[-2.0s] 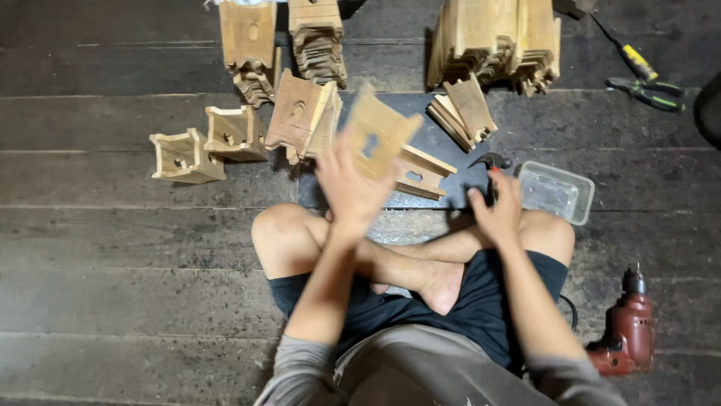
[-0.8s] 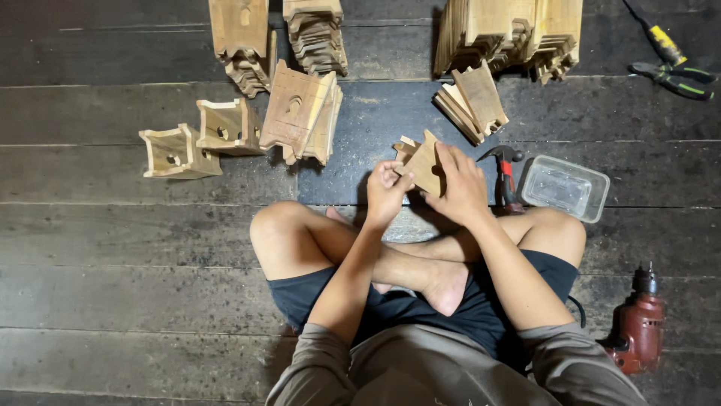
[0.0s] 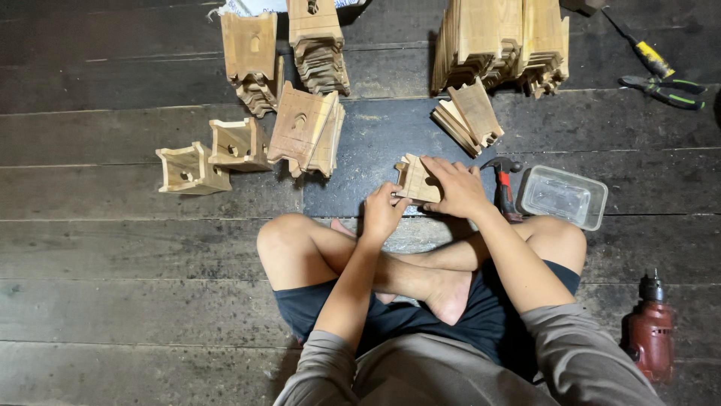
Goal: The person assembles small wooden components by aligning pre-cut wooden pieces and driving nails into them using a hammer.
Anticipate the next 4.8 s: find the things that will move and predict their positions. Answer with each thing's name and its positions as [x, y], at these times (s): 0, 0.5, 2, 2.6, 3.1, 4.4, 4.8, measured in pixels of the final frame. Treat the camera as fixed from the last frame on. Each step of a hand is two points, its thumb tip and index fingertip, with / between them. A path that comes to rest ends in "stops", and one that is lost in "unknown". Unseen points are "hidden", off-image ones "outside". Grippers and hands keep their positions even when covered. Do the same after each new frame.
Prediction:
wooden panel with keyhole cutout: [422, 180] [424, 182] [437, 178] stops
three-sided wooden box assembly: [410, 180] [415, 183] [434, 194] [430, 204] [425, 197] [437, 180] [434, 174]
left hand: [409, 201]/[400, 188] [409, 203]/[399, 192] [434, 202]/[432, 183] [432, 202]/[428, 183] [434, 197]/[428, 179] [440, 206]/[433, 184] [439, 203]/[431, 180]
right hand: [427, 211]/[424, 158] [426, 211]/[423, 159] [534, 201]/[549, 188] [535, 200]/[534, 197] [557, 198]/[555, 199] [487, 197]/[481, 190] [461, 194]/[462, 175]

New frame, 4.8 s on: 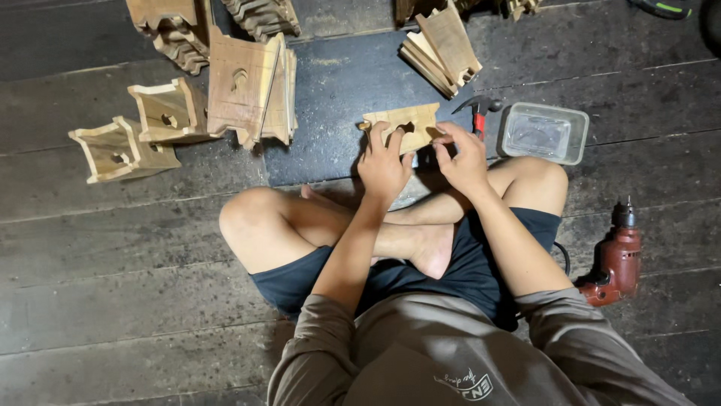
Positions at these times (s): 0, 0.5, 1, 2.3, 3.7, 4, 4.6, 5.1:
claw hammer with red and black handle: [479, 122] [479, 122] [479, 122] [479, 122] [481, 118] [485, 138] [455, 166] [418, 176]
right hand: [435, 145]/[434, 125] [435, 144]/[432, 128] [433, 143]/[424, 133] [432, 141]/[432, 131] [476, 145]/[494, 117] [479, 155]/[487, 134] [458, 187]/[458, 166] [429, 201]/[425, 178]

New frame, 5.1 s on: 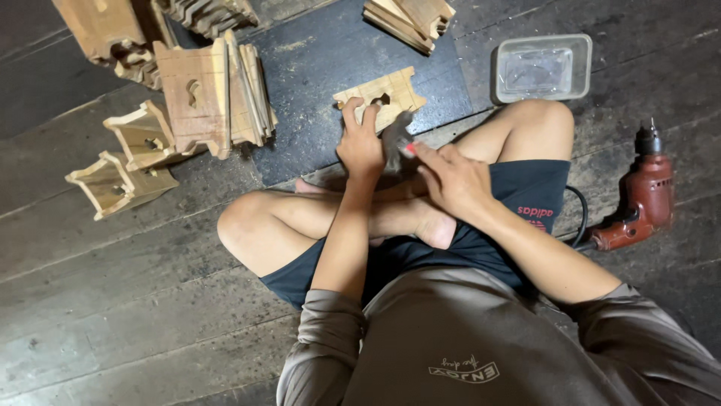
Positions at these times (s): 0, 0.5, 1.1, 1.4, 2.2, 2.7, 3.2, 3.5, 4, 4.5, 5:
claw hammer with red and black handle: [407, 147] [461, 106] [432, 131] [436, 118] [433, 127] [436, 124] [432, 140] [443, 142] [437, 131] [443, 133] [432, 135]
right hand: [421, 171]/[413, 148] [465, 116]/[465, 104] [436, 145]/[434, 118] [444, 134]/[440, 110] [439, 139]/[439, 124] [446, 148]/[445, 134] [444, 157]/[443, 135] [454, 162]/[454, 151] [446, 139]/[447, 126] [455, 150]/[454, 139] [441, 142]/[442, 133]

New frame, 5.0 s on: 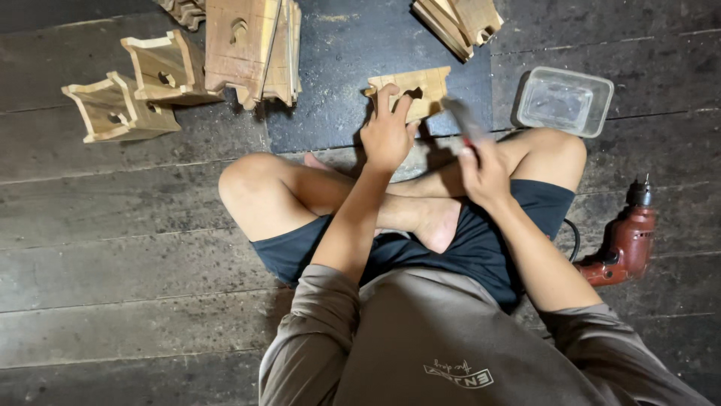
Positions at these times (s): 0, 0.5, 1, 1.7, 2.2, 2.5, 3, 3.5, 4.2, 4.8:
wooden panel with keyhole cutout: [410, 94] [409, 95] [410, 92] [411, 94] [403, 110] [402, 131] [404, 150] [391, 120] [405, 91] [396, 102]
three-sided wooden box assembly: [411, 101] [410, 103] [411, 100] [415, 105] [416, 131] [428, 143] [436, 159] [419, 130] [410, 104] [400, 113]
claw hammer with red and black handle: [467, 133] [465, 128] [466, 128] [486, 101] [474, 108] stops
left hand: [416, 127]/[410, 105] [414, 127]/[410, 104] [414, 126]/[411, 100] [414, 127]/[412, 85] [419, 139]/[395, 94] [418, 133]/[405, 110] [425, 176]/[419, 114] [400, 108]/[390, 91] [399, 134]/[413, 85] [389, 135]/[388, 99]
right hand: [463, 147]/[465, 138] [467, 145]/[467, 134] [463, 143]/[463, 129] [483, 125]/[491, 100] [490, 120]/[509, 99] [449, 152]/[474, 97] [439, 185]/[482, 99] [420, 167]/[423, 138] [543, 93]/[551, 76] [532, 102]/[535, 96]

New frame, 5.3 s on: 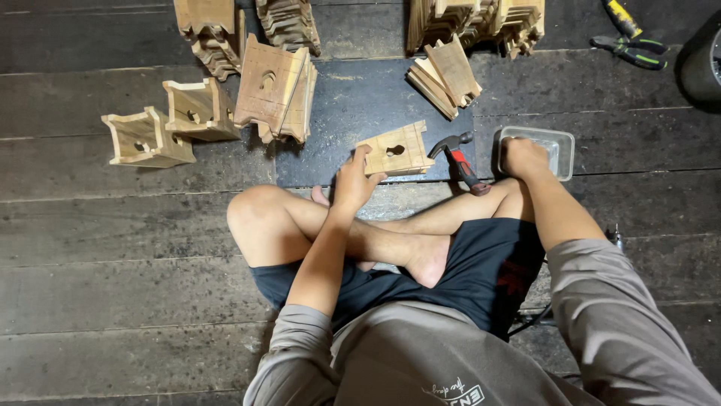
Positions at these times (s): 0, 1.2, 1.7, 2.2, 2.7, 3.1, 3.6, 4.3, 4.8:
left hand: [384, 178]/[371, 151] [385, 178]/[371, 153] [384, 177]/[371, 153] [385, 177]/[370, 153] [385, 177]/[371, 153] [384, 177]/[371, 153] [385, 177]/[371, 153] [383, 170]/[369, 155] [386, 170]/[372, 166]
right hand: [504, 157]/[504, 148] [501, 156]/[503, 148] [509, 155]/[504, 144] [511, 155]/[503, 145] [509, 155]/[502, 147] [509, 155]/[502, 147] [503, 160]/[499, 150] [504, 139]/[498, 129] [395, 156]/[386, 147]

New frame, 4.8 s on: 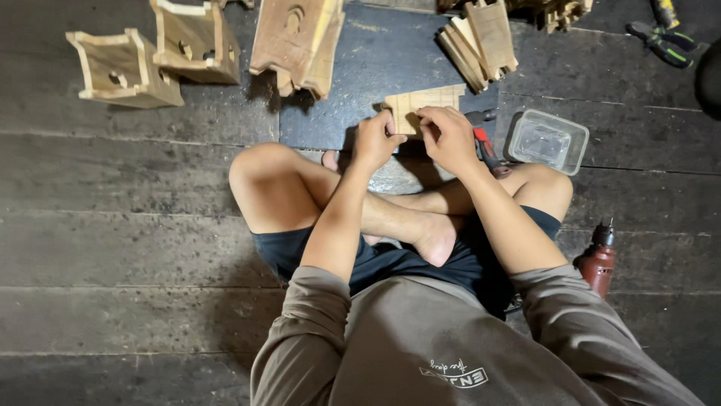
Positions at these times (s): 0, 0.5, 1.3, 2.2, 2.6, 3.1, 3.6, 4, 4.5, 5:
claw hammer with red and black handle: [482, 136] [482, 136] [482, 136] [480, 138] [512, 130] [448, 142] [431, 139] [433, 144] [444, 142] [451, 141]
right hand: [422, 126]/[416, 114] [416, 128]/[410, 121] [413, 129]/[406, 124] [470, 153]/[489, 128] [506, 147]/[508, 131] [449, 163]/[455, 143] [436, 160]/[437, 145] [437, 163]/[437, 144] [445, 163]/[443, 142] [453, 163]/[454, 143]

